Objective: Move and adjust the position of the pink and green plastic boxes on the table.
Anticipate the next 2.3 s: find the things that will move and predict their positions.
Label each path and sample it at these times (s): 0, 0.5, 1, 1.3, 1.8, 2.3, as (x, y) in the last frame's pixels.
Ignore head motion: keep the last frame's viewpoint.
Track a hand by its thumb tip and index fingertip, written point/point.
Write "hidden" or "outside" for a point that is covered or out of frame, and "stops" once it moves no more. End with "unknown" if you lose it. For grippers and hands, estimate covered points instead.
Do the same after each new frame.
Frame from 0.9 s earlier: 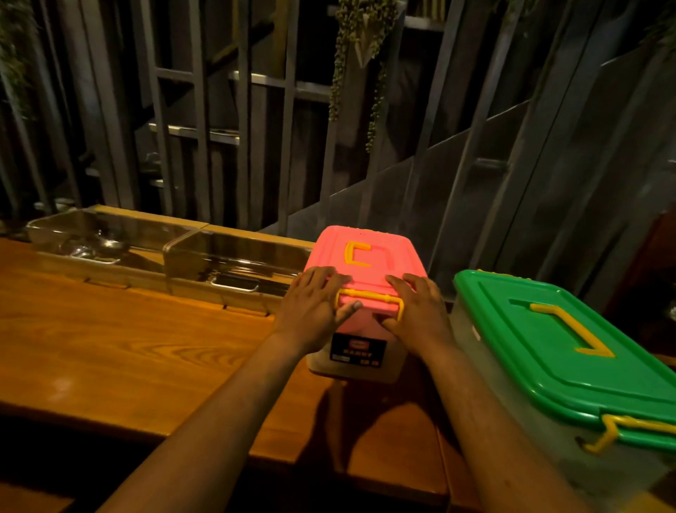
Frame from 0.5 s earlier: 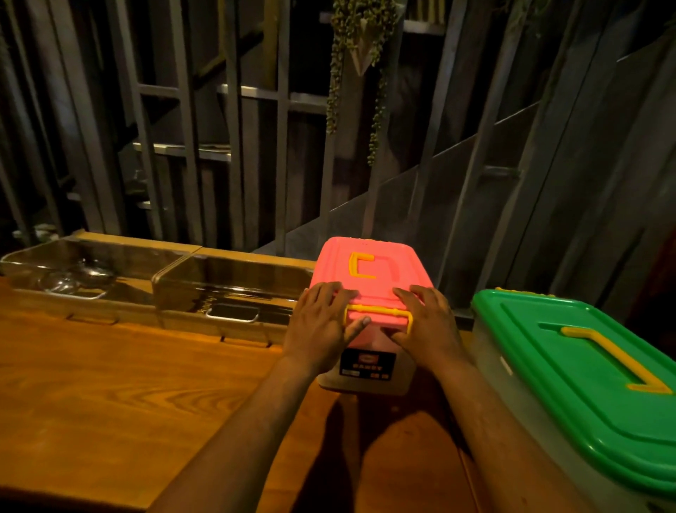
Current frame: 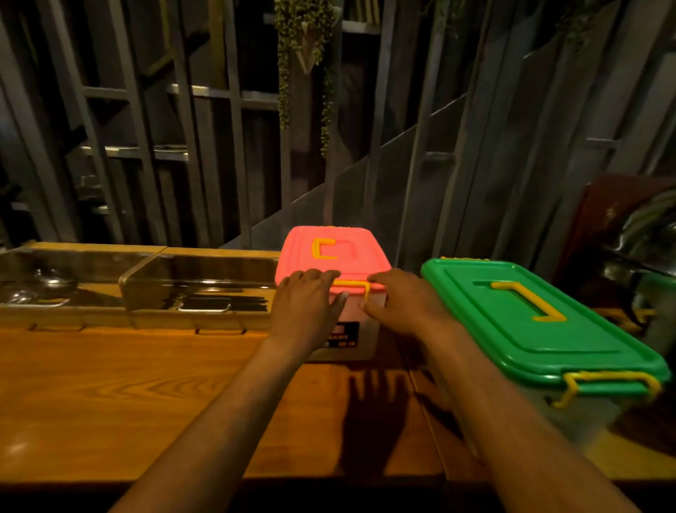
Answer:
plastic box with green lid: (533, 349) (503, 349) (465, 340) (444, 324) (423, 299) (423, 293)
left hand: (349, 291)/(340, 271) (569, 363)/(539, 342) (555, 364)/(521, 339) (512, 337)/(488, 316) (460, 295)/(443, 279) (457, 290)/(439, 276)
right hand: (367, 302)/(371, 275) (617, 385)/(595, 340) (591, 382)/(564, 328) (540, 348)/(525, 305) (480, 303)/(479, 274) (476, 297)/(476, 267)

